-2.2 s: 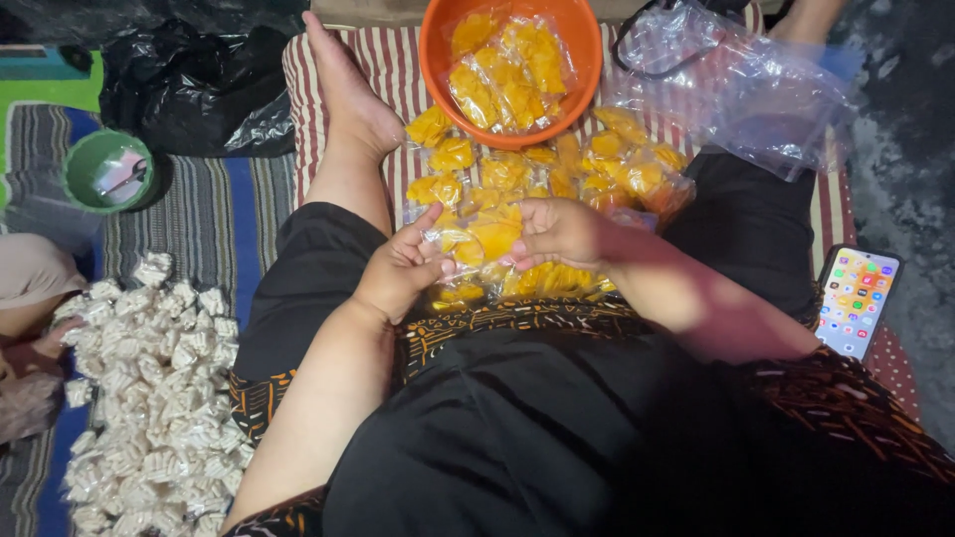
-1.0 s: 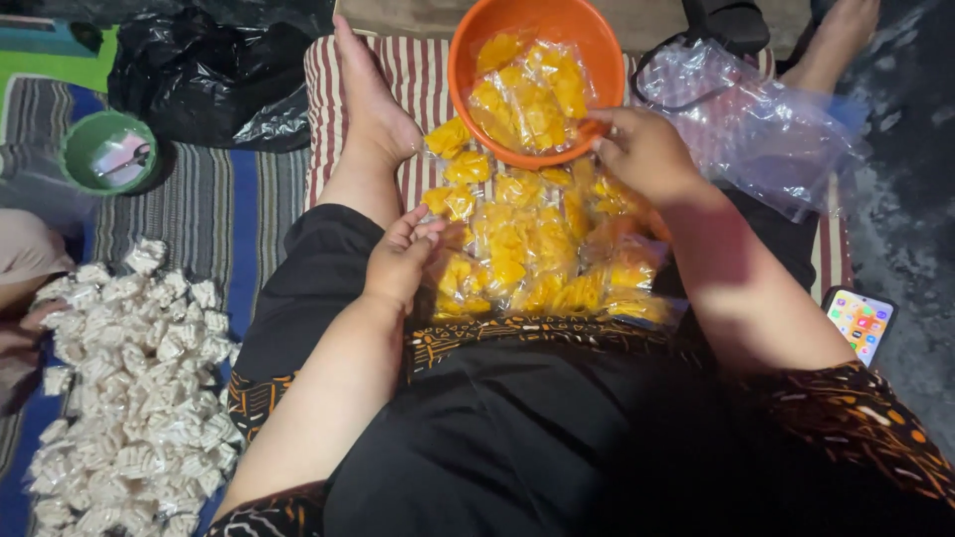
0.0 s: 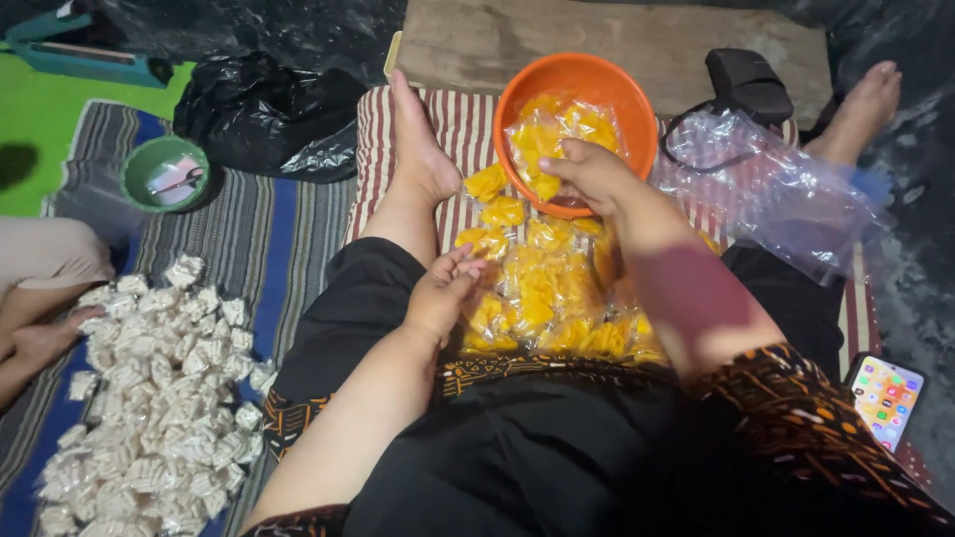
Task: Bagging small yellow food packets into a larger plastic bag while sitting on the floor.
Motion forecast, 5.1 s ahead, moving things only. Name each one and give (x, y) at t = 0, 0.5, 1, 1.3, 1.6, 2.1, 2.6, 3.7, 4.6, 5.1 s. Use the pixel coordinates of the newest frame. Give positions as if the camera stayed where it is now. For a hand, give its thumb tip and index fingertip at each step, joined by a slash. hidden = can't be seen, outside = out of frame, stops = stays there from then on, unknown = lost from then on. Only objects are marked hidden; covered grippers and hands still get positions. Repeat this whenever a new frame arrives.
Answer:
yellow food packet in clear wrap: (534, 155) (479, 284) (490, 300) (492, 308) (499, 322) (563, 151) (544, 124) stops
yellow food packet in clear wrap: hidden hidden hidden hidden hidden hidden hidden (521, 311) (511, 313) (504, 298)
left hand: (472, 273)/(466, 244) (454, 252)/(456, 240) (479, 263)/(482, 257) (481, 268)/(484, 263) (494, 286)/(467, 253) (449, 254)/(442, 232) (455, 263)/(435, 241) (501, 285)/(506, 275) (484, 270)/(495, 278) (480, 278)/(487, 266)
right hand: (545, 161)/(569, 145) (483, 287)/(493, 286) (489, 260)/(490, 249) (518, 227)/(503, 242) (509, 311)/(491, 271) (609, 144)/(616, 119) (608, 216)/(625, 214) (550, 298)/(555, 258) (552, 285)/(546, 283) (579, 303)/(548, 310)

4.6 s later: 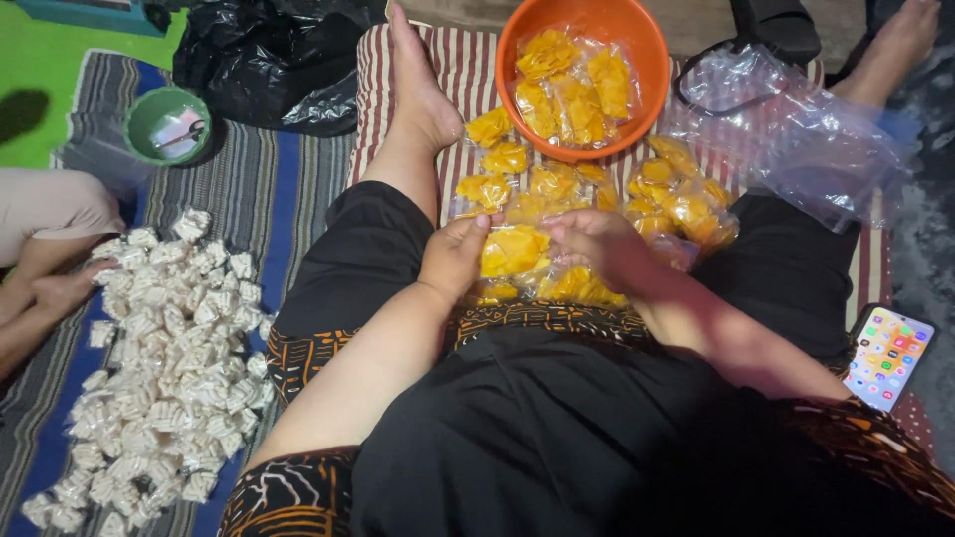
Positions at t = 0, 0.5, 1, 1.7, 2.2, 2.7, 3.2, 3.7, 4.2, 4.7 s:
yellow food packet in clear wrap: (513, 251) (506, 234) (522, 243) (598, 100) (560, 94) stops
yellow food packet in clear wrap: hidden hidden hidden hidden hidden (621, 204) (536, 229) (519, 232) (519, 236) (538, 228)
left hand: (487, 215)/(498, 225) (483, 226)/(491, 215) (481, 224)/(488, 232) (450, 206)/(460, 196) (448, 201)/(455, 192) (462, 213)/(464, 201) (502, 230)/(507, 223) (480, 213)/(488, 220) (483, 206)/(494, 213) (509, 243)/(510, 231)
right hand: (556, 230)/(550, 229) (583, 247)/(551, 253) (558, 229)/(555, 228) (648, 116)/(649, 102) (605, 188)/(618, 188) (627, 204)/(635, 181) (551, 243)/(548, 205) (561, 201)/(554, 208) (553, 203)/(552, 215) (578, 192)/(576, 202)

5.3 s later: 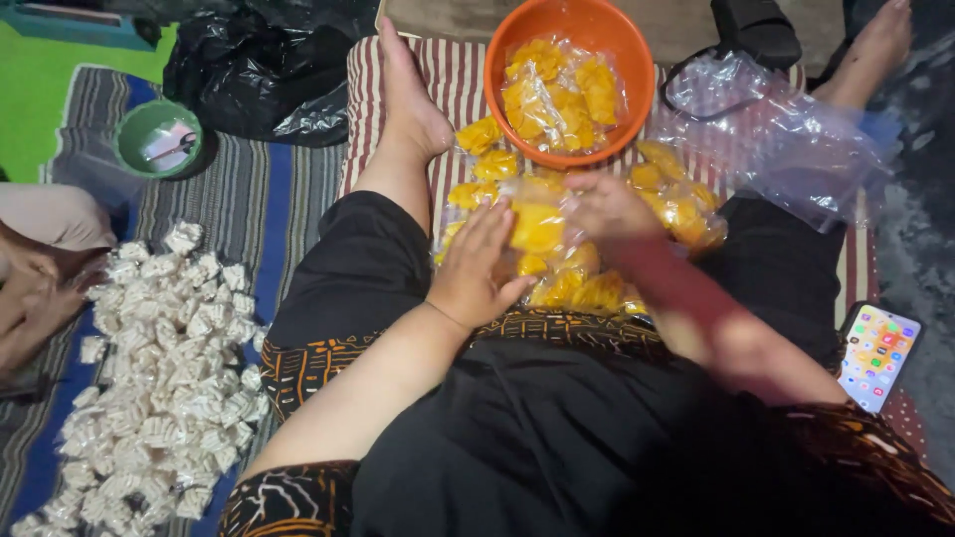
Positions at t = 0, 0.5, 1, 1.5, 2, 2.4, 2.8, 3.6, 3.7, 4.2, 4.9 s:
yellow food packet in clear wrap: (537, 224) (508, 240) (517, 265) (538, 235) (618, 103) (618, 103) (618, 103) hidden hidden hidden hidden
yellow food packet in clear wrap: hidden hidden hidden hidden hidden (683, 203) (639, 214) (520, 250) (521, 250) (512, 246) (511, 244)
left hand: (535, 279)/(513, 208) (503, 246)/(494, 249) (501, 240)/(509, 246) (446, 215)/(462, 211) (430, 217)/(441, 207) (443, 220)/(451, 211) (443, 225)/(448, 213) (489, 242)/(495, 232) (488, 235)/(492, 230) (478, 225)/(485, 229) (477, 220)/(480, 214)
right hand: (572, 216)/(572, 179) (528, 250)/(528, 232) (536, 230)/(535, 240) (551, 216)/(548, 223) (688, 64)/(679, 53) (671, 238)/(685, 199) (637, 249)/(652, 181) (541, 234)/(542, 234) (542, 232)/(543, 232) (544, 240)/(539, 228) (544, 267)/(530, 232)

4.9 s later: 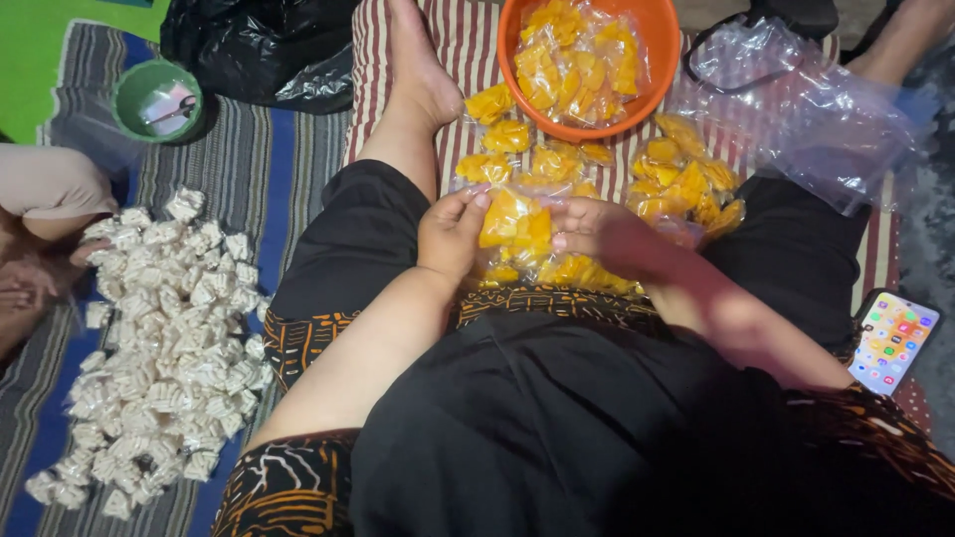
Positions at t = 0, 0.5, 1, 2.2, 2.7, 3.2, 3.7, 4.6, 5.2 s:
yellow food packet in clear wrap: (516, 222) (513, 223) (530, 233) (532, 256) (535, 265) (538, 247) (534, 230) (647, 50) (586, 79)
left hand: (482, 197)/(485, 191) (476, 200)/(477, 191) (536, 277)/(517, 197) (529, 257)/(528, 252) (530, 263)/(533, 249) (511, 237)/(517, 232) (504, 233)/(512, 216) (460, 199)/(465, 179) (462, 200)/(463, 177)
right hand: (549, 246)/(536, 211) (561, 218)/(553, 218) (567, 215)/(562, 224) (545, 226)/(547, 224) (551, 215)/(547, 224) (576, 195)/(564, 199) (562, 227)/(563, 217) (690, 57)/(682, 56) (675, 187)/(690, 177)

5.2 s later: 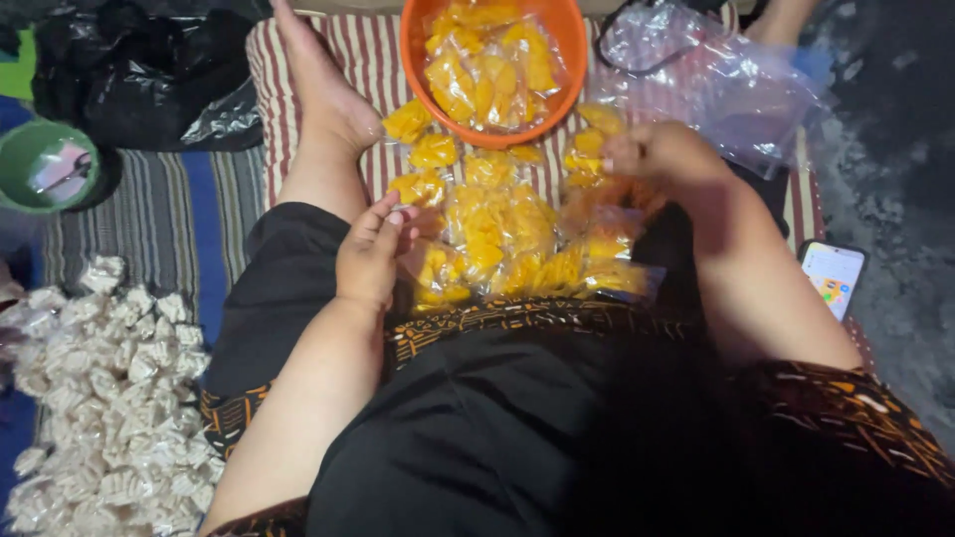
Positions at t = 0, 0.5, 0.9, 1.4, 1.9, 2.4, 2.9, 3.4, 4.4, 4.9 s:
yellow food packet in clear wrap: hidden (592, 185) (471, 239) (476, 248) (472, 256) (469, 252) (469, 203) (477, 224) (488, 240) (474, 224)
left hand: (394, 217)/(392, 192) (394, 217)/(392, 193) (450, 241)/(445, 220) (444, 242)/(444, 232) (448, 237)/(447, 218) (424, 218)/(432, 216) (434, 230)/(437, 202) (464, 253)/(459, 222) (460, 260)/(465, 232) (439, 239)/(443, 215)
right hand: (606, 172)/(619, 160) (607, 199)/(604, 183) (512, 245)/(505, 255) (507, 236)/(508, 226) (503, 244)/(503, 238) (505, 237)/(503, 232) (513, 212)/(508, 210) (522, 202)/(517, 190) (507, 216)/(512, 207) (543, 187)/(522, 193)

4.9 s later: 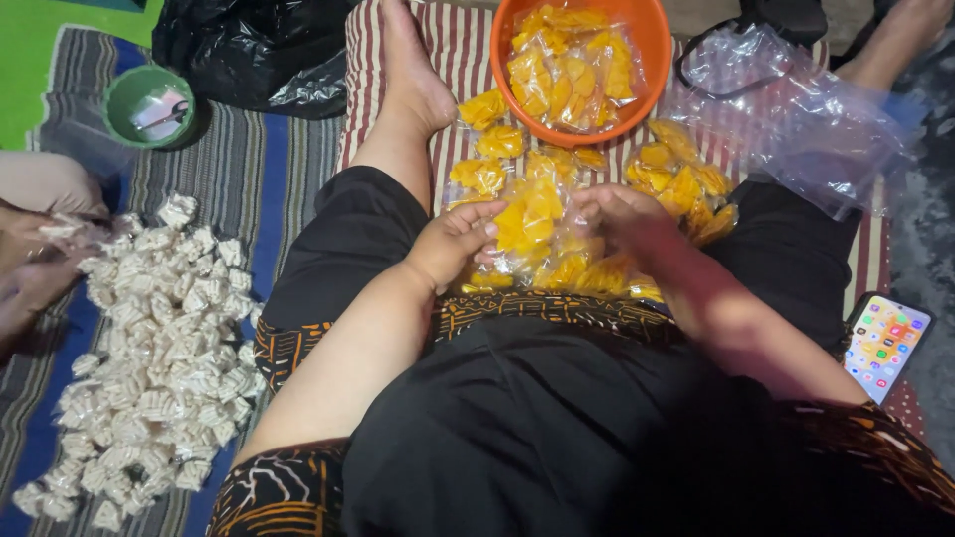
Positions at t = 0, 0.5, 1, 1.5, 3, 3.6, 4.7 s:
yellow food packet in clear wrap: (530, 218) (535, 220) (524, 251) (528, 266) (513, 224) (503, 208) (491, 200)
left hand: (494, 227)/(501, 205) (519, 254)/(509, 198) (503, 240)/(517, 228) (518, 248)/(533, 237) (487, 214)/(498, 204) (511, 235)/(495, 180) (498, 222)/(484, 186)
right hand: (605, 190)/(581, 195) (561, 222)/(560, 227) (566, 216)/(567, 197) (551, 235)/(555, 220) (566, 216)/(573, 197) (508, 238)/(515, 229) (509, 270)/(539, 190)

